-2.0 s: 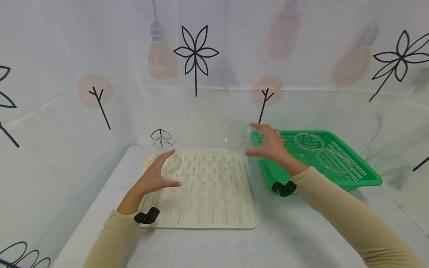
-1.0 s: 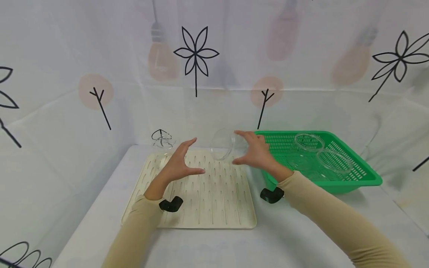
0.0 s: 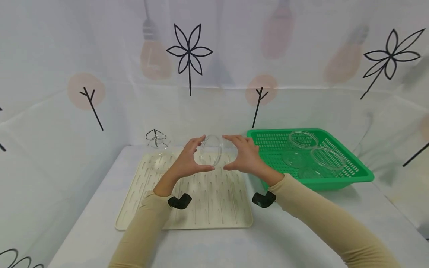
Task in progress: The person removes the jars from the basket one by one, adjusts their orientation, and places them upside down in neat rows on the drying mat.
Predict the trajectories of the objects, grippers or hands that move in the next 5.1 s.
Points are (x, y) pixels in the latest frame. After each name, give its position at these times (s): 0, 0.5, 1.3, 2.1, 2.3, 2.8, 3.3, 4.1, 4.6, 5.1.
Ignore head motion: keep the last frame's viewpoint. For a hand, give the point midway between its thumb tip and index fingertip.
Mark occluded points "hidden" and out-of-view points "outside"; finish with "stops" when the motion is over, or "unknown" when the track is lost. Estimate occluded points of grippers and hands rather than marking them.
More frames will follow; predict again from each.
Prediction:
clear plastic jar: (220, 151) (219, 153) (219, 152) (217, 149) (217, 149) (215, 146) (217, 147) (216, 146) (215, 144) (214, 143)
left hand: (215, 152) (215, 152) (208, 153) (205, 151) (205, 152) (205, 156) (210, 162) (206, 163) (194, 169) (179, 179)
right hand: (229, 152) (228, 153) (239, 147) (232, 162) (233, 162) (236, 154) (233, 148) (232, 144) stops

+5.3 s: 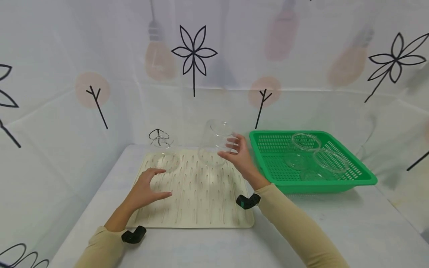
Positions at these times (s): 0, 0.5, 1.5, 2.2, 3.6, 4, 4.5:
clear plastic jar: (217, 144) (215, 146) (215, 152) stops
left hand: (174, 183) (156, 195) (139, 210) stops
right hand: (232, 143) (228, 144) (227, 151) (227, 150) (242, 130) (252, 126) (267, 124)

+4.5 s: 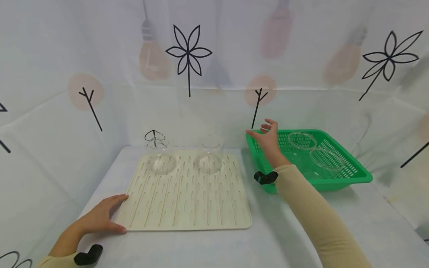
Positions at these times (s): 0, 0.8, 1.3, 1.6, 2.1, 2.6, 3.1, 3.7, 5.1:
clear plastic jar: (298, 150) (298, 150) (298, 150) (298, 150) (294, 150) (276, 151) (273, 153) (272, 151) (270, 140)
right hand: (263, 123) (288, 122) (304, 126) (307, 128) (307, 130) (295, 134) (285, 146) (283, 145) (279, 131)

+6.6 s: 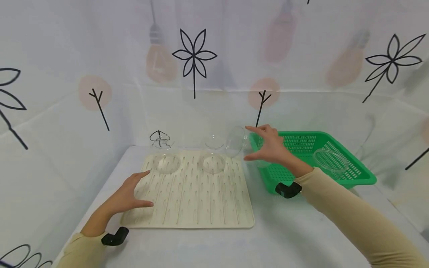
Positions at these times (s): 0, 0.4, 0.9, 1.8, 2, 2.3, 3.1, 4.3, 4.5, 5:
clear plastic jar: (245, 143) (238, 146) (230, 149) (226, 153) (223, 154) (220, 152) (214, 148) (214, 146) (213, 146) (211, 147)
left hand: (156, 189) (178, 176) (200, 164) (220, 154) (218, 155) (213, 153) (202, 150) (204, 158) (206, 160) (206, 163)
right hand: (252, 143) (242, 147) (234, 149) (226, 155) (225, 155) (230, 146) (237, 147) (233, 151) (231, 148) (228, 150)

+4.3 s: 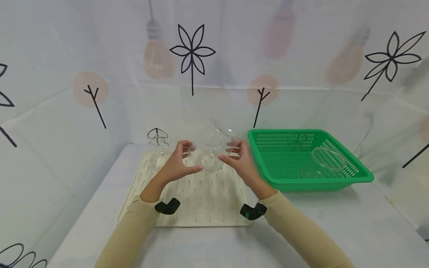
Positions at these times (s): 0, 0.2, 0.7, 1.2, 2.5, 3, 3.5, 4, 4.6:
clear plastic jar: (212, 144) (212, 144) (209, 145) (204, 150) (182, 162) (167, 175) (158, 183) stops
left hand: (202, 156) (204, 158) (204, 161) (189, 169) (137, 204) (134, 208) (134, 208) unknown
right hand: (231, 149) (230, 146) (226, 148) (221, 149) (193, 159) (180, 170) (172, 179) (173, 177) (183, 168)

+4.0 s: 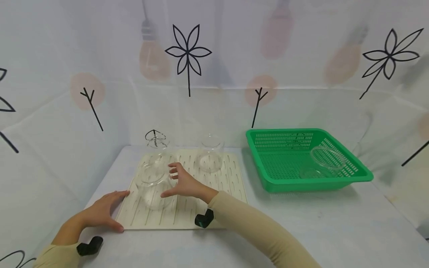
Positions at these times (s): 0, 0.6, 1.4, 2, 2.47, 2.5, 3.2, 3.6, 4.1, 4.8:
right hand: (170, 179) (180, 171) (197, 161) (211, 154) (223, 151) (224, 150) (253, 135) (272, 126) (292, 122) (318, 124)

